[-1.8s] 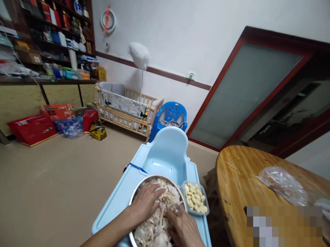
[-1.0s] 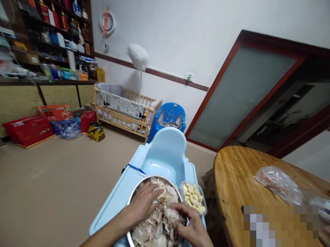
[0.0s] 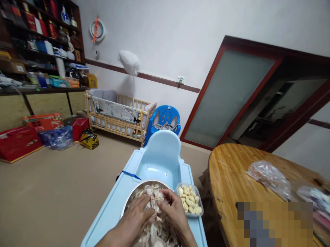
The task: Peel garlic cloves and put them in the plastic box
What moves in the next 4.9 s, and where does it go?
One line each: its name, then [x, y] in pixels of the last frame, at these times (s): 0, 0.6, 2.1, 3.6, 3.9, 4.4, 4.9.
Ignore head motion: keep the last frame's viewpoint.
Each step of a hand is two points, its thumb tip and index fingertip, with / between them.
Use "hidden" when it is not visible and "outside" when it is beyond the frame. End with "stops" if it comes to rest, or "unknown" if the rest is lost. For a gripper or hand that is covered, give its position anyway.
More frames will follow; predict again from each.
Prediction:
left hand: [149, 217]/[152, 215] [155, 206]/[161, 192] [152, 194]/[157, 197] [151, 206]/[161, 186] [150, 209]/[159, 188] stops
right hand: [157, 201]/[158, 193] [157, 205]/[157, 195] [159, 200]/[157, 196] [162, 202]/[157, 203] [165, 199]/[162, 196] [176, 187]/[169, 184] unknown

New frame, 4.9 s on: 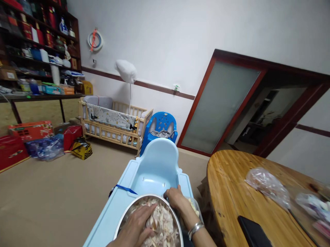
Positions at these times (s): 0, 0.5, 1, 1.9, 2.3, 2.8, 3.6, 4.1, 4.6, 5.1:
left hand: [148, 228]/[156, 204] [147, 227]/[156, 203] [148, 226]/[156, 204] [152, 226]/[155, 198] [149, 228]/[156, 201] [150, 214]/[155, 210] [147, 207]/[153, 209] [151, 215]/[157, 217] [149, 234]/[156, 211] [143, 230]/[155, 202]

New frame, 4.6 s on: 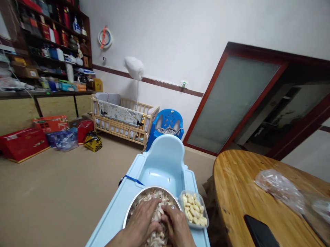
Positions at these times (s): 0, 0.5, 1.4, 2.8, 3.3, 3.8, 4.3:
left hand: [155, 222]/[163, 202] [150, 218]/[162, 194] [148, 218]/[158, 186] [149, 215]/[159, 187] [149, 213]/[160, 193] [148, 217]/[161, 193] [155, 205]/[164, 197]
right hand: [165, 214]/[159, 211] [161, 213]/[156, 200] [160, 205]/[157, 211] [162, 213]/[157, 203] [162, 212]/[158, 203] [167, 198]/[162, 205] [170, 202]/[166, 208]

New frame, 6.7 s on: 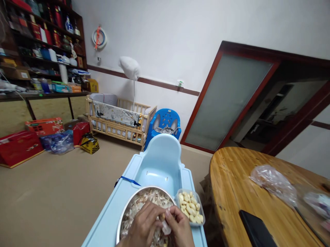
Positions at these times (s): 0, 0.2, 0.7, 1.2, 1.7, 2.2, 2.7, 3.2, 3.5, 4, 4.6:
garlic clove: [163, 217] [162, 216] [161, 216] [162, 212] [161, 211] [170, 204] [168, 206] [164, 208] [160, 203] [161, 206] [162, 206]
left hand: [159, 217]/[168, 215] [159, 212]/[166, 209] [155, 211]/[164, 206] [156, 210]/[165, 200] [153, 211]/[166, 199] [156, 222]/[167, 215] [156, 214]/[162, 220] [160, 207]/[166, 206] [158, 200]/[164, 200] [161, 199]/[167, 200] [163, 200]/[168, 203]
right hand: [166, 210]/[167, 218] [164, 213]/[166, 217] [163, 214]/[168, 221] [164, 213]/[167, 220] [165, 209]/[168, 220] [171, 204]/[175, 212] [171, 204]/[173, 210] [168, 207]/[167, 216] [167, 206]/[167, 202] [165, 205]/[163, 209] [168, 205]/[163, 214]

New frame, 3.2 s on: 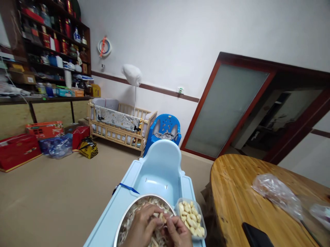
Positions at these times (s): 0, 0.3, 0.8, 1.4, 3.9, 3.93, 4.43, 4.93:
garlic clove: [163, 218] [159, 212] [160, 216] [161, 216] [161, 217] [161, 217] [160, 215] [152, 210]
left hand: [159, 218]/[166, 216] [157, 210]/[163, 210] [161, 208]/[166, 209] [163, 209]/[167, 213] [162, 211]/[167, 211] [163, 211]/[167, 211] [162, 209]/[165, 207] [153, 200]/[158, 200]
right hand: [168, 218]/[166, 228] [166, 216]/[167, 212] [165, 216]/[163, 219] [168, 216]/[163, 225] [166, 218]/[161, 224] [166, 218]/[162, 224] [168, 220]/[161, 228] unknown

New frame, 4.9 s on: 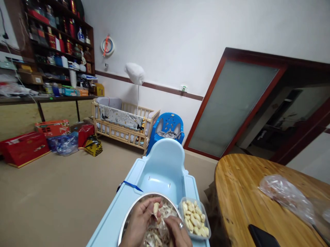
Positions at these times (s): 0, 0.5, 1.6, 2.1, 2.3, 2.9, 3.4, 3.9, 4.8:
garlic clove: [156, 209] [157, 213] [162, 215] [159, 210] [155, 204] [158, 210] [159, 214] [160, 217] [159, 209]
left hand: [156, 199]/[161, 199] [158, 202]/[161, 201] [164, 221]/[165, 209] [161, 208]/[160, 201] [158, 201]/[157, 197] [159, 209]/[161, 202] [159, 211]/[164, 208] [159, 212]/[167, 213] [157, 204]/[159, 204]

